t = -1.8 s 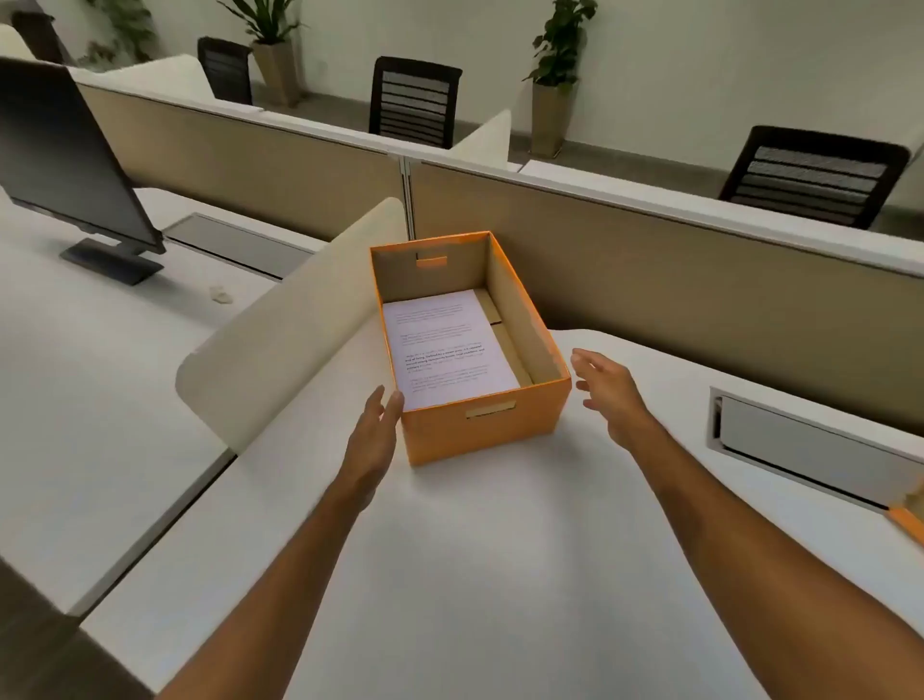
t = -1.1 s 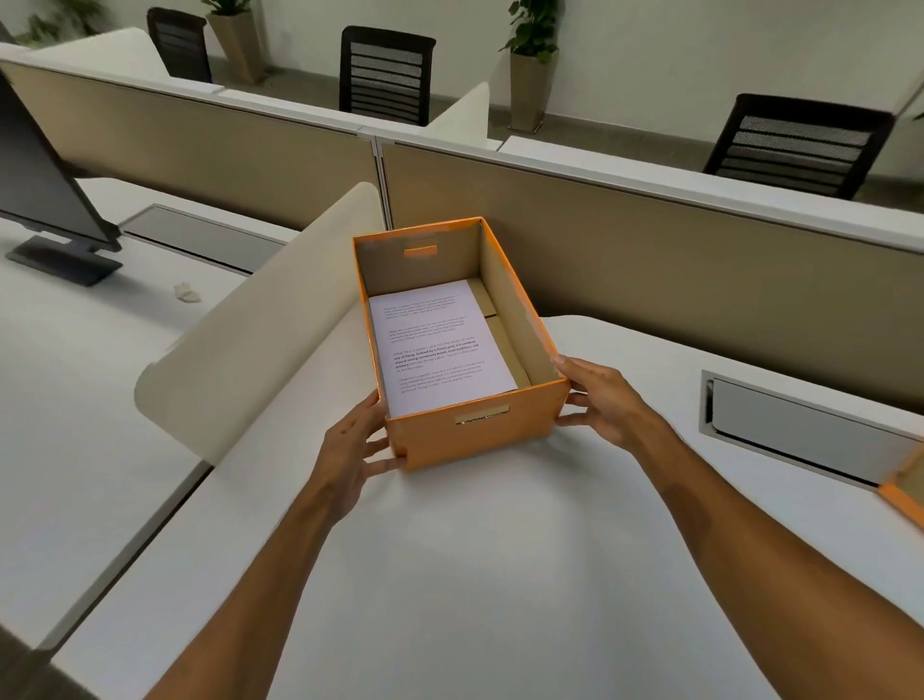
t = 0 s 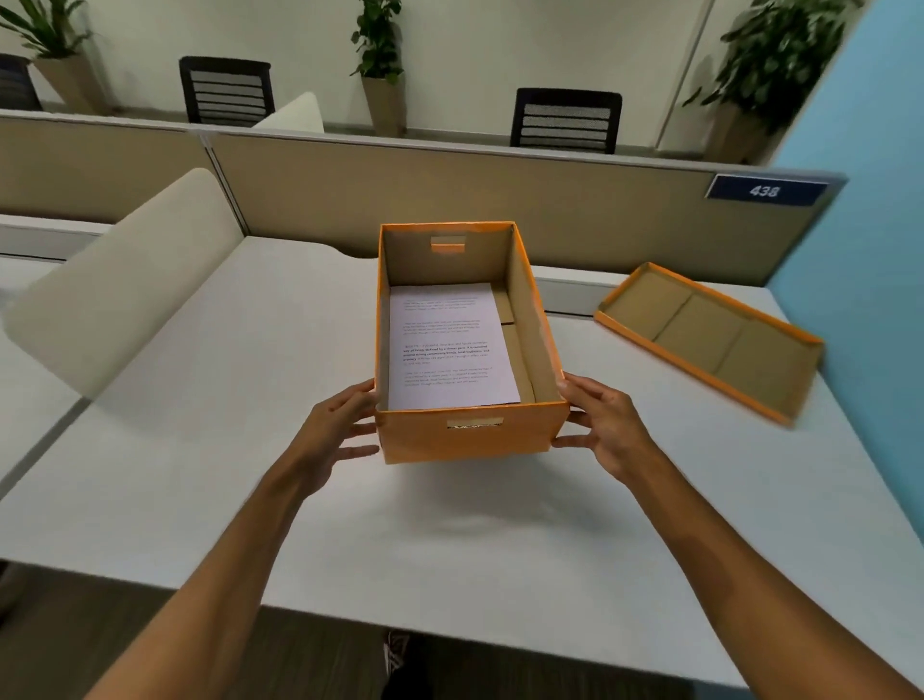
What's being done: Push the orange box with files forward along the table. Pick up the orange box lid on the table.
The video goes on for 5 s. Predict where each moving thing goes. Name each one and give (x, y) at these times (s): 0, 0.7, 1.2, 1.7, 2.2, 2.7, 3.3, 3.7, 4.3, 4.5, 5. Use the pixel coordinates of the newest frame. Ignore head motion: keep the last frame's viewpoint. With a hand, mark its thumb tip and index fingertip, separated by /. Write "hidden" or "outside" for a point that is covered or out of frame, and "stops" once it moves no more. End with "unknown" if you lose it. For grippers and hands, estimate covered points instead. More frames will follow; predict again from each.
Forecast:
orange box with files: (466, 346) (520, 417) (518, 428) (426, 421) stops
orange box lid: (707, 339) (707, 339) (707, 339) (707, 339) (707, 339) (707, 339) (707, 339) (664, 351) (666, 340) (671, 325) (701, 313)
left hand: (376, 386)/(383, 380) (429, 478)/(437, 467) (417, 491)/(427, 476) (463, 498)/(435, 443) (678, 472)/(671, 440) (757, 413)/(743, 387) (706, 354)/(672, 341) (701, 355)/(687, 361) (706, 333)/(697, 332) (715, 316)/(695, 316) (758, 275)/(745, 275)
right hand: (561, 383)/(557, 376) (634, 518)/(631, 500) (620, 538)/(621, 521) (665, 539)/(658, 529) (794, 516)/(786, 495) (864, 445)/(853, 433) (804, 394)/(810, 384) (795, 399)/(810, 387) (804, 387)/(807, 373) (817, 377)/(819, 369) (838, 403)/(858, 369)

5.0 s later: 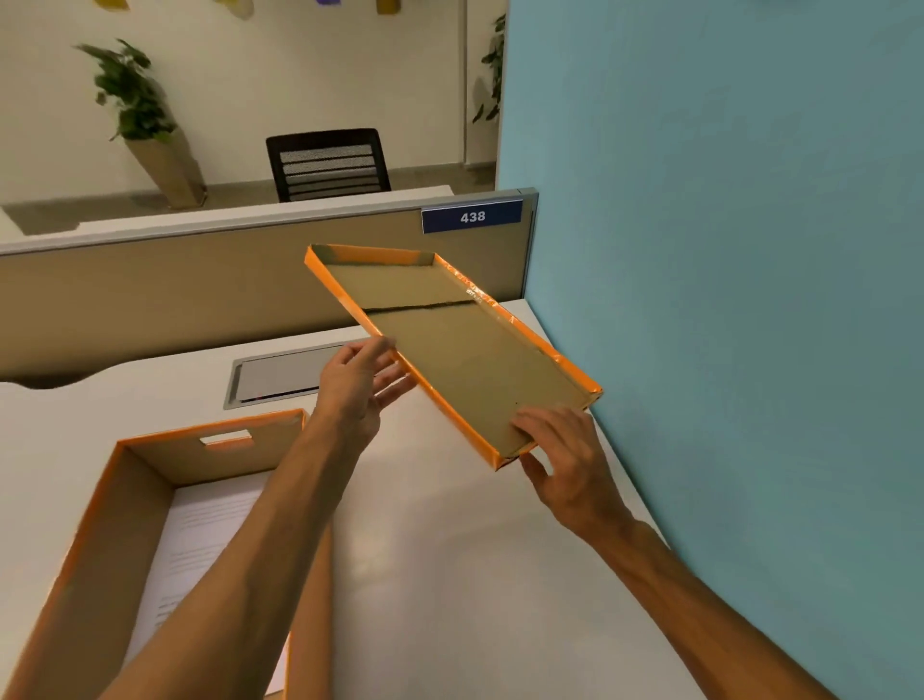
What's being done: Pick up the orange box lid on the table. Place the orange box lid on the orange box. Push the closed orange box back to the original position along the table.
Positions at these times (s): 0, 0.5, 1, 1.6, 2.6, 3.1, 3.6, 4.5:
orange box lid: (452, 351) (422, 366) (447, 387) (213, 515) (165, 597) (179, 603) (182, 599) (229, 586)
left hand: (396, 345)/(389, 344) (396, 405)/(398, 405) (385, 562)/(395, 543) outside/(31, 694) outside outside outside (69, 473)/(99, 482)
right hand: (515, 453)/(519, 415) (532, 497)/(544, 486) (541, 558)/(571, 482) outside outside outside outside/(294, 682) (281, 416)/(295, 422)

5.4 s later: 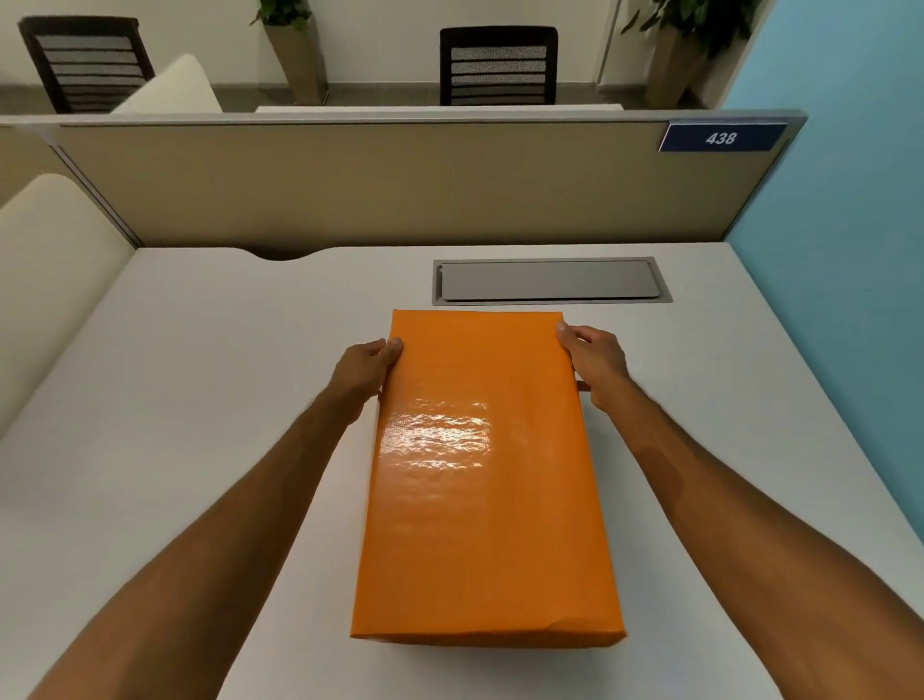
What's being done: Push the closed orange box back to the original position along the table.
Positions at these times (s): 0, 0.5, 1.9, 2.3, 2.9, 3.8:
orange box with files: (488, 644) (488, 644) (383, 634) (242, 558) (89, 427) (72, 375)
orange box lid: (484, 465) (484, 471) (366, 444) (242, 390) (118, 302) (102, 270)
left hand: (400, 331)/(394, 343) (376, 425)/(376, 415) (254, 453)/(257, 435) (126, 397)/(137, 383) (23, 296)/(37, 293) (17, 259)/(25, 259)
right hand: (562, 321)/(564, 329) (578, 415)/(584, 402) (464, 426)/(476, 400) (329, 371)/(353, 351) (182, 295)/(220, 287) (160, 256)/(205, 254)

